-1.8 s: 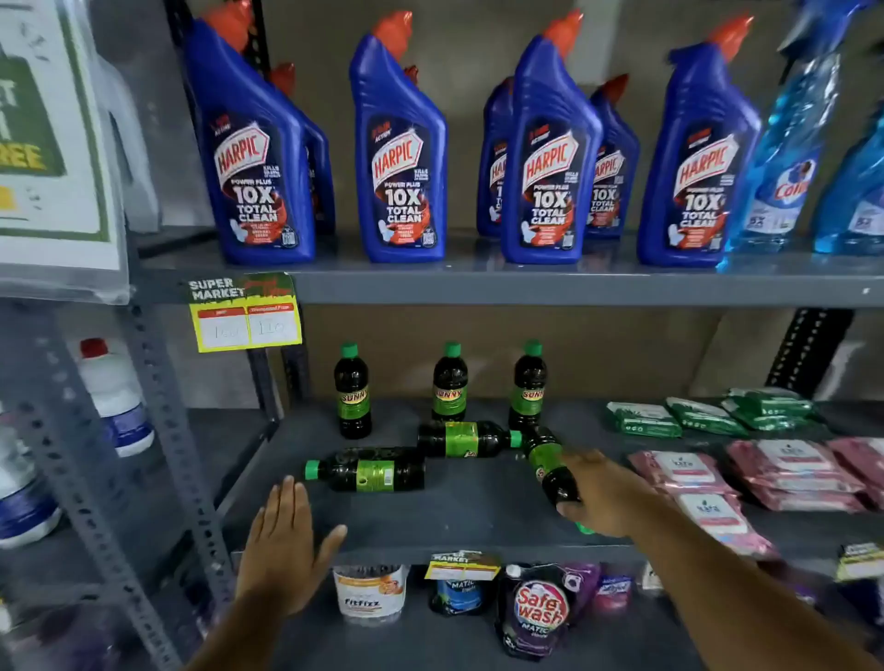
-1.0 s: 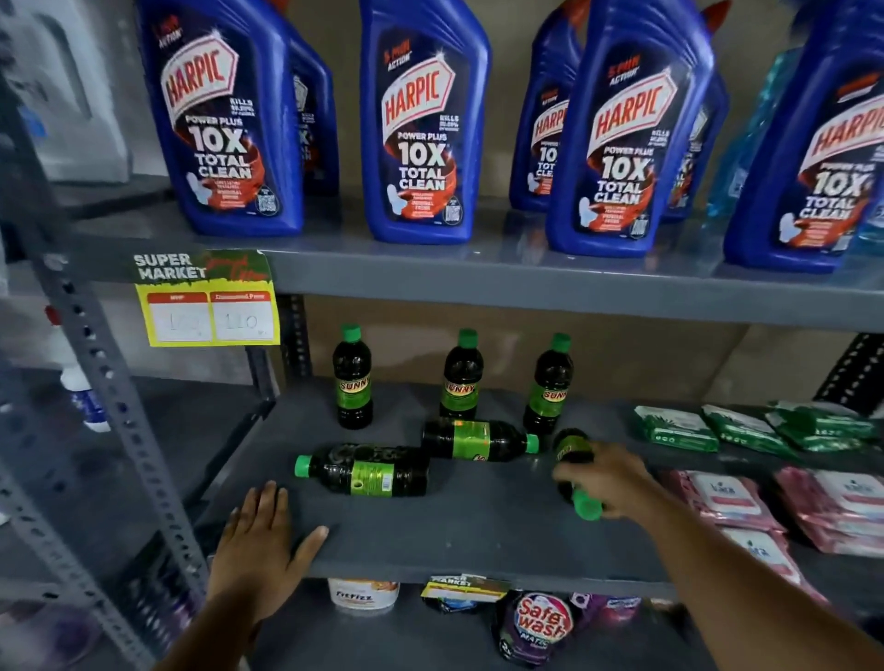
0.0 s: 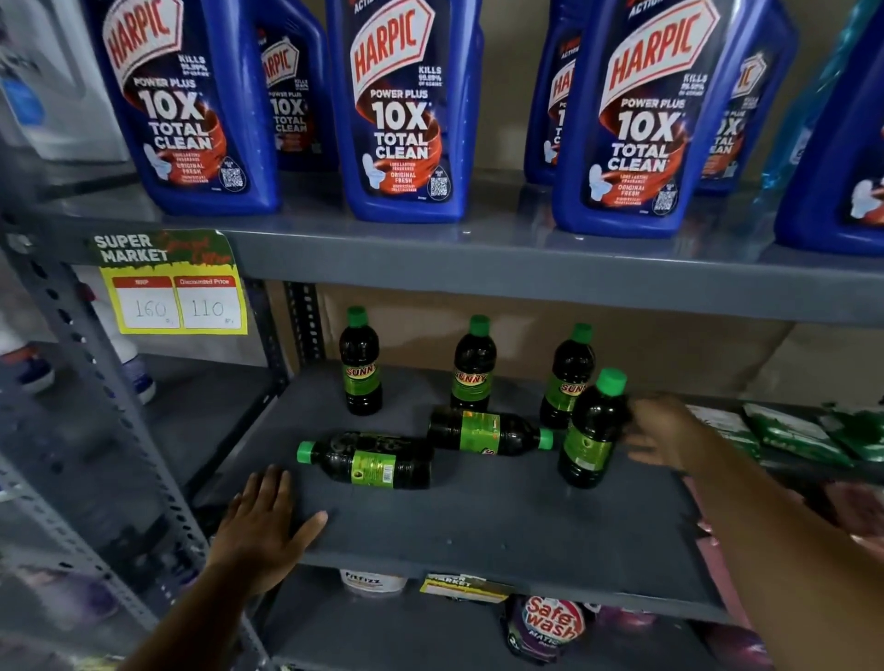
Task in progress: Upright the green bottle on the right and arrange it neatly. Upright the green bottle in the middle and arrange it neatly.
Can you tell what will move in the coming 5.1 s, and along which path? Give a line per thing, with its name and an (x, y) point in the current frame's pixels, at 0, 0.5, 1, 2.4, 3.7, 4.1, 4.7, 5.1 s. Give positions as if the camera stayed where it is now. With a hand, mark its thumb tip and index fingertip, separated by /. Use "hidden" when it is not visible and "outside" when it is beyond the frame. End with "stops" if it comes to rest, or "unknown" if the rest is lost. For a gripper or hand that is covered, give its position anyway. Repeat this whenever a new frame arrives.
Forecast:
left hand: (320, 513)/(282, 466) (319, 513)/(284, 468) (320, 512)/(283, 468) (308, 498)/(283, 469) stops
right hand: (620, 404)/(616, 404) (567, 441)/(603, 423) (563, 457)/(610, 427) (477, 416)/(490, 434) (462, 447)/(491, 394) (453, 457)/(486, 413) (385, 500)/(385, 441) (366, 478)/(375, 420)

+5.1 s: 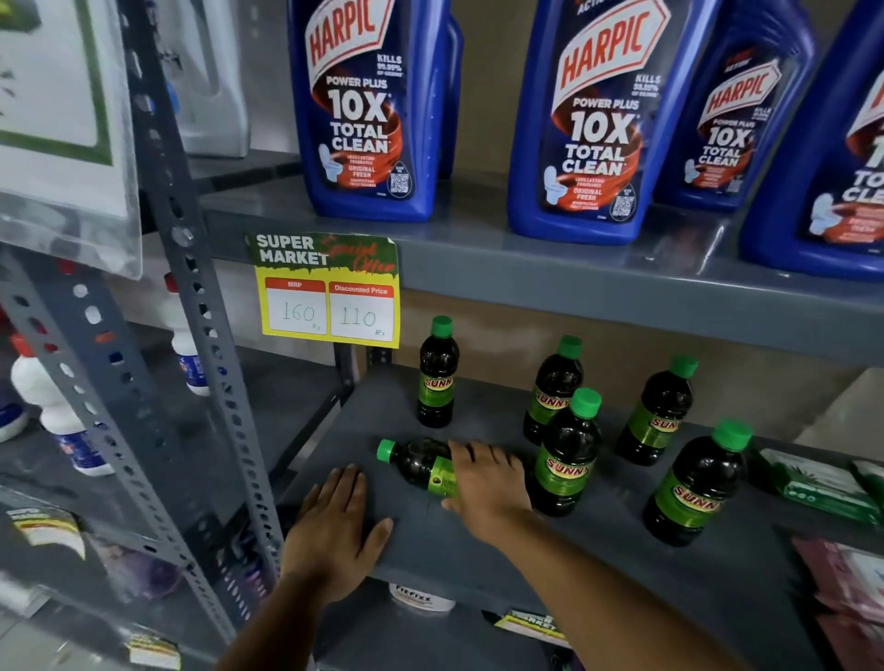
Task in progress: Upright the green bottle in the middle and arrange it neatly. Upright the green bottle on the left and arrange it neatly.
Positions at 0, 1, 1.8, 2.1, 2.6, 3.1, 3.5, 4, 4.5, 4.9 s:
dark bottle with green cap and label: (566, 454) (566, 454) (566, 454) (566, 454) (566, 454) (566, 454) (567, 452) (564, 475) (565, 522) (565, 522)
dark bottle with green cap and label: (439, 470) (432, 436) (431, 437) (430, 443) (413, 496) stops
left hand: (386, 514)/(357, 471) (378, 507)/(362, 461) stops
right hand: (443, 496)/(454, 435) (417, 482)/(445, 451) (414, 486)/(435, 447) (414, 494)/(435, 457) (394, 552)/(415, 505) (445, 529)/(506, 470) (536, 497)/(580, 453) (532, 527)/(562, 490) (595, 564)/(673, 527) (649, 510)/(694, 500)

